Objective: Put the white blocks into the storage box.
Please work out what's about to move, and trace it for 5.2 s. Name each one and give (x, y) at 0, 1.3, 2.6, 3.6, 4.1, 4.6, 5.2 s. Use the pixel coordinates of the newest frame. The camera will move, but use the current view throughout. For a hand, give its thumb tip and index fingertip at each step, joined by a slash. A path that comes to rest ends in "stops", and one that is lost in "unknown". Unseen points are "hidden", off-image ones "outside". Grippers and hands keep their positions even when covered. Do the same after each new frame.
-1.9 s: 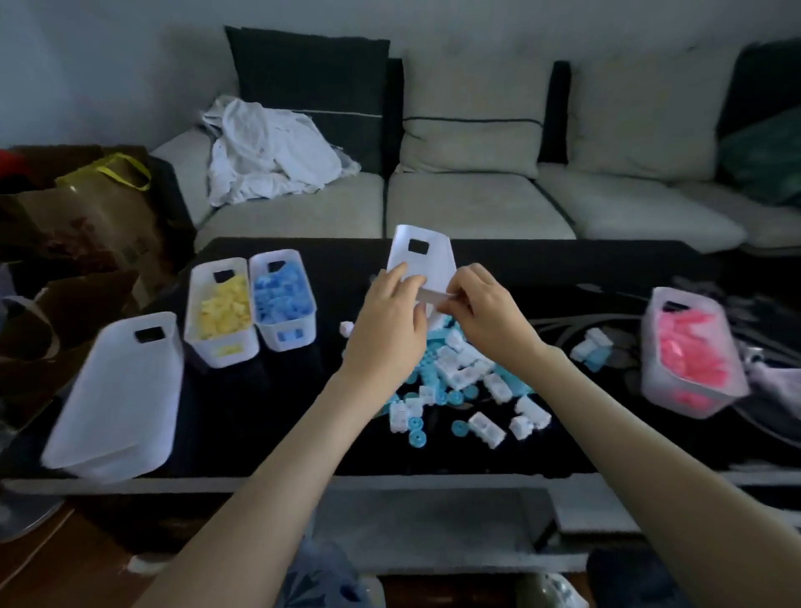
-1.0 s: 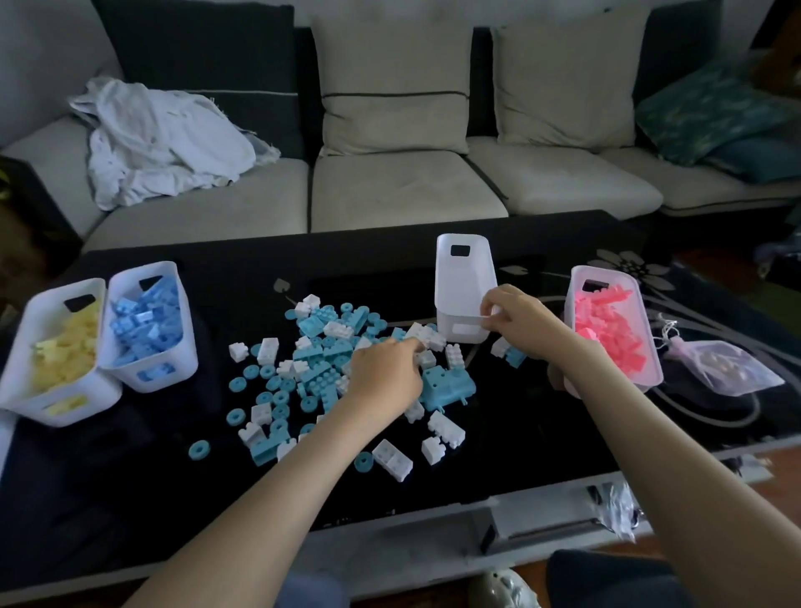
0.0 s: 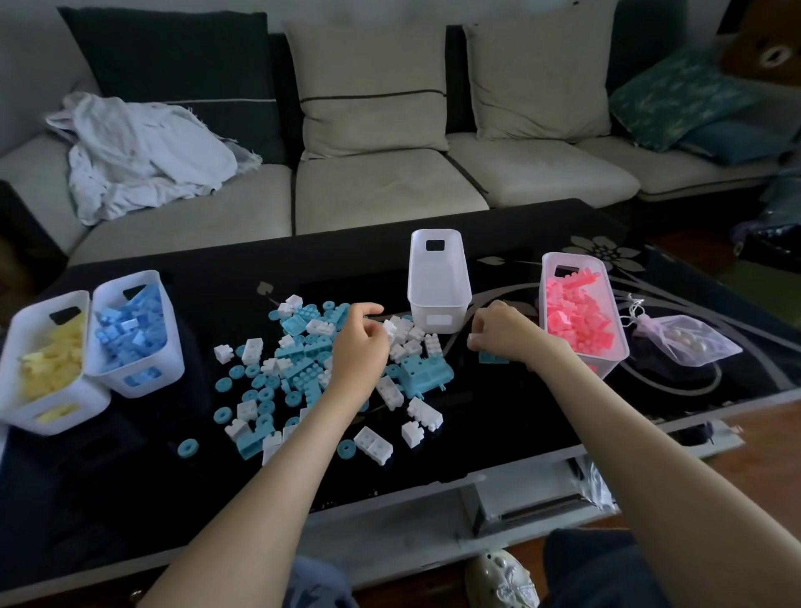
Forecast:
bunch of white blocks: hidden hidden (423, 387) (450, 282) hidden hidden hidden
white rectangular block: (425, 414) (425, 414) (425, 414) (425, 414) (425, 414) (425, 414) (369, 387)
left hand: (378, 326)/(385, 306) (363, 335)/(364, 312) (362, 361)/(373, 352) (374, 329)/(370, 315) (424, 284)/(415, 267) (380, 322)/(392, 265) (342, 392)/(339, 365)
right hand: (468, 341)/(477, 335) (463, 321)/(428, 319) (436, 369)/(400, 384) (472, 278)/(438, 267) (463, 288)/(445, 279) (440, 284)/(412, 283) (374, 389)/(360, 374)

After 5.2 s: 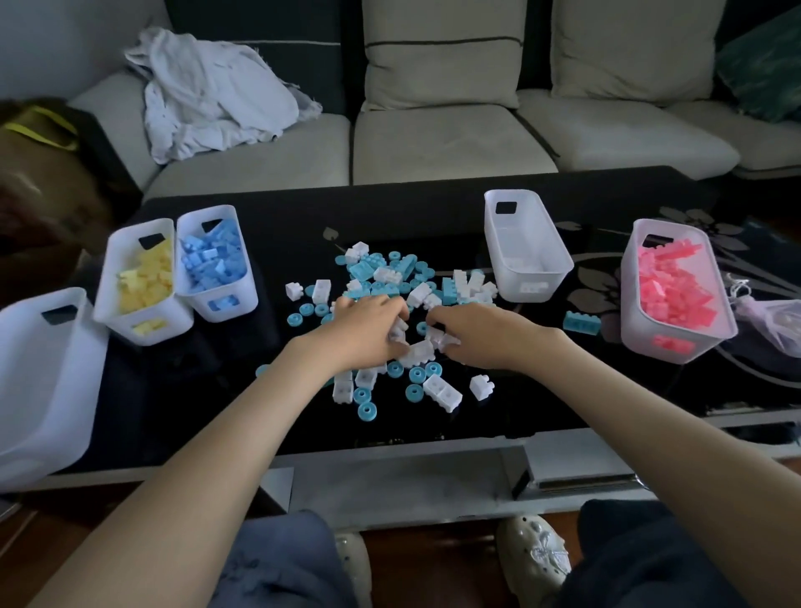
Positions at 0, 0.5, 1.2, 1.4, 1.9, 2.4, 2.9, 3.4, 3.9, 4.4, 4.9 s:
long white block: (442, 392) (442, 392) (452, 358) (454, 351) (455, 329) (432, 336) (534, 240) hidden hidden hidden hidden
handful of white blocks: (398, 331) (390, 316) (389, 306) (390, 306) (391, 313) (377, 295) (446, 250) (488, 253) hidden hidden hidden
left hand: (411, 339)/(408, 314) (382, 304)/(396, 287) (398, 300)/(378, 308) (405, 307)/(378, 306) (399, 321)/(379, 315) (391, 294)/(383, 301) (447, 244)/(442, 232) (491, 253)/(484, 233) (544, 259)/(516, 216) (401, 287)/(416, 267) (422, 291)/(416, 280)
right hand: (444, 339)/(429, 324) (438, 360)/(436, 360) (450, 369)/(437, 358) (448, 362)/(438, 353) (449, 337)/(441, 323) (414, 347)/(415, 342) (514, 233)/(520, 232) (516, 256)/(517, 230) (544, 239)/(528, 229) (474, 257)/(457, 238) (446, 291)/(432, 271)

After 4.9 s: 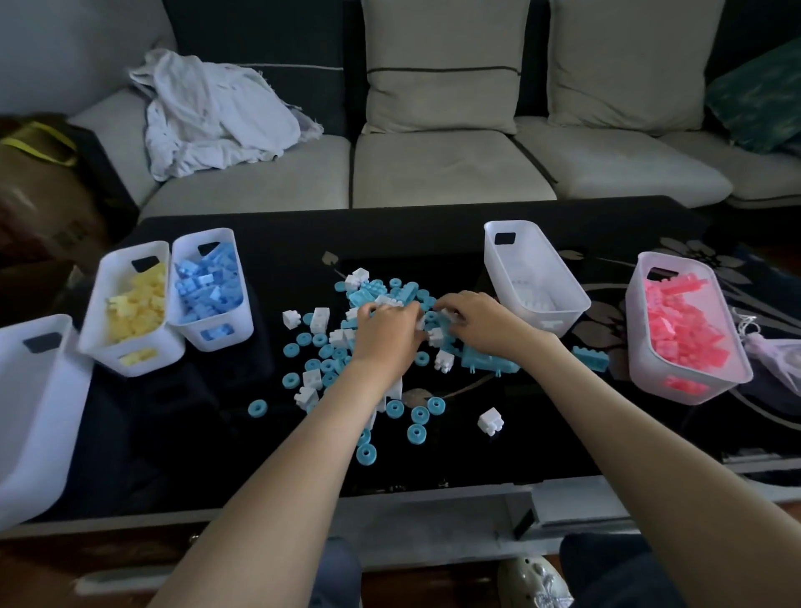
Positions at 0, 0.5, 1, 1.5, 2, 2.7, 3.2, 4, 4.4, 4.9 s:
small white block: (491, 421) (491, 421) (491, 421) (491, 421) (491, 421) (491, 421) (451, 390) (406, 376) (383, 369) (384, 356)
white studded block: (424, 311) (426, 297) (449, 278) (528, 283) hidden hidden hidden hidden hidden hidden
white square block: (436, 336) (447, 320) (488, 275) hidden hidden hidden hidden hidden hidden hidden
long white block: (340, 426) (340, 426) (340, 426) (340, 426) (340, 426) (340, 426) (343, 422) (338, 401) (335, 391) (344, 404)
left hand: (424, 322)/(418, 310) (424, 303)/(422, 283) (440, 281)/(451, 267) (530, 280)/(520, 250) (534, 288)/(527, 266) (393, 340)/(402, 331) (351, 433)/(352, 390) (341, 407)/(341, 387) (348, 387)/(339, 381) (368, 398)/(371, 400)
right hand: (449, 322)/(434, 301) (445, 328)/(441, 304) (478, 286)/(479, 259) (573, 297)/(548, 294) (563, 331)/(541, 299) (483, 407)/(480, 349) (446, 392)/(437, 389) (390, 381)/(366, 364) (385, 362)/(368, 377) (395, 366)/(367, 350)

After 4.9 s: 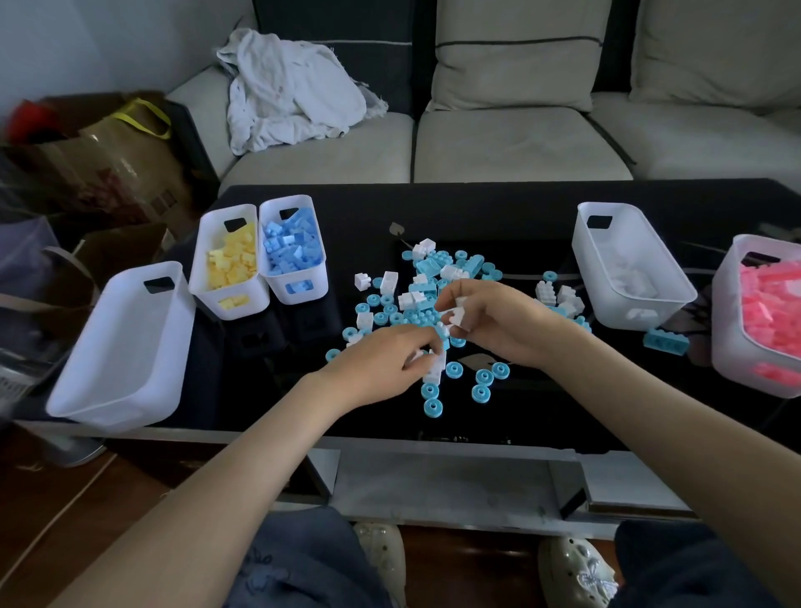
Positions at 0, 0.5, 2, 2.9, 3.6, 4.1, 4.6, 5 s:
cluster of white blocks: hidden hidden hidden hidden (433, 362) (439, 351) (428, 331) (434, 331)
left hand: (437, 355)/(438, 358) (420, 355)/(428, 356) (586, 294)/(616, 318) (658, 274)/(636, 265) (417, 304)/(435, 299) (374, 343)/(390, 329) (358, 333)/(364, 326) (379, 322)/(366, 313)
right hand: (465, 327)/(440, 309) (432, 327)/(420, 327) (583, 315)/(573, 281) (722, 246)/(713, 240) (472, 314)/(457, 291) (417, 367)/(411, 354) (436, 320)/(410, 317) (410, 327)/(404, 328)

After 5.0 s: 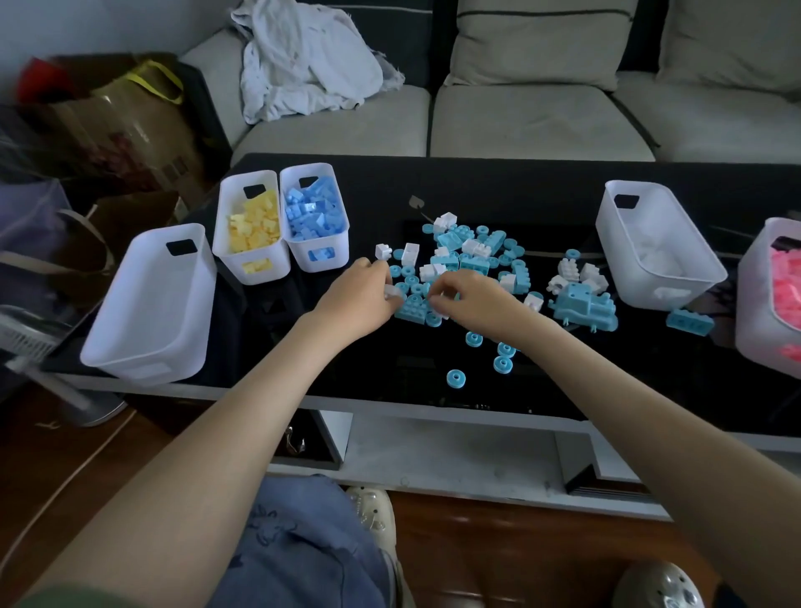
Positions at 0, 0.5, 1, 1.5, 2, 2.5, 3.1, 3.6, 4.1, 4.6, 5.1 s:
cluster of white blocks: (457, 303) (465, 303) (474, 303) (671, 210) hidden hidden hidden hidden hidden hidden hidden
clump of small white blocks: (578, 277) (578, 277) (578, 277) (578, 277) (578, 277) (558, 285) (573, 285) (570, 288) (574, 291) (574, 291) (591, 249)
left hand: (402, 292)/(388, 283) (421, 287)/(398, 294) (461, 270)/(445, 256) (550, 256)/(553, 273) (513, 284)/(512, 267) (544, 288)/(538, 281) (548, 280)/(559, 273) (537, 286)/(548, 276) (546, 281)/(538, 270) (535, 284)/(541, 282) (556, 257)/(543, 261)
right hand: (434, 297)/(427, 299) (428, 282)/(425, 287) (450, 262)/(438, 277) (663, 210)/(666, 207) (570, 256)/(561, 239) (555, 285)/(558, 276) (572, 290)/(562, 278) (575, 289)/(555, 276) (568, 294)/(559, 282) (571, 293)/(563, 281) (582, 254)/(573, 250)

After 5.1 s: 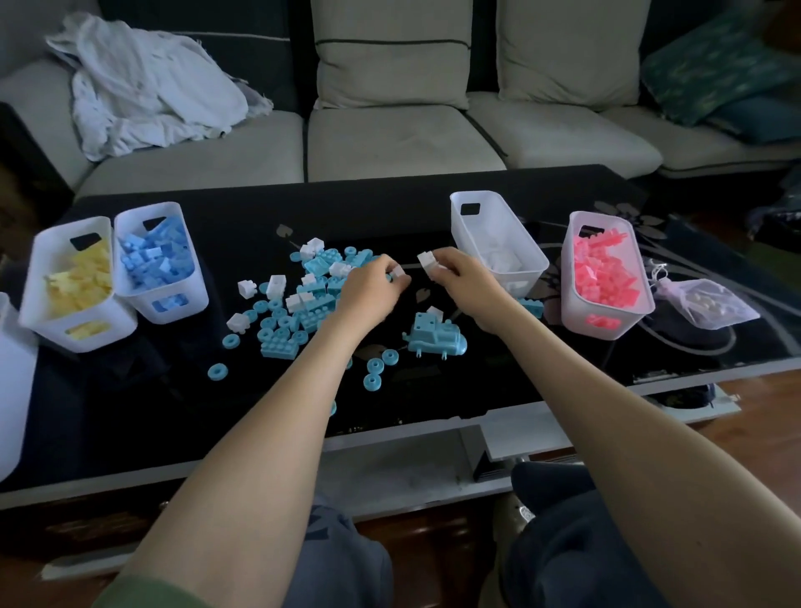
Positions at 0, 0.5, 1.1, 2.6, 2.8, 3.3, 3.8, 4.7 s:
wide white block: hidden (349, 307) (349, 307) (349, 292) (329, 288) (358, 243) hidden hidden
left hand: (409, 270)/(401, 275) (467, 237)/(462, 240) (475, 241)/(473, 197) (239, 320)/(227, 313) (244, 310)/(227, 310) (284, 274)/(291, 274) (469, 227)/(473, 211) (265, 291)/(274, 259)
right hand: (430, 264)/(424, 261) (492, 229)/(495, 209) (496, 234)/(475, 225) (355, 299)/(349, 290) (332, 305)/(338, 296) (358, 253)/(358, 243) (497, 211)/(504, 199) (376, 299)/(354, 287)

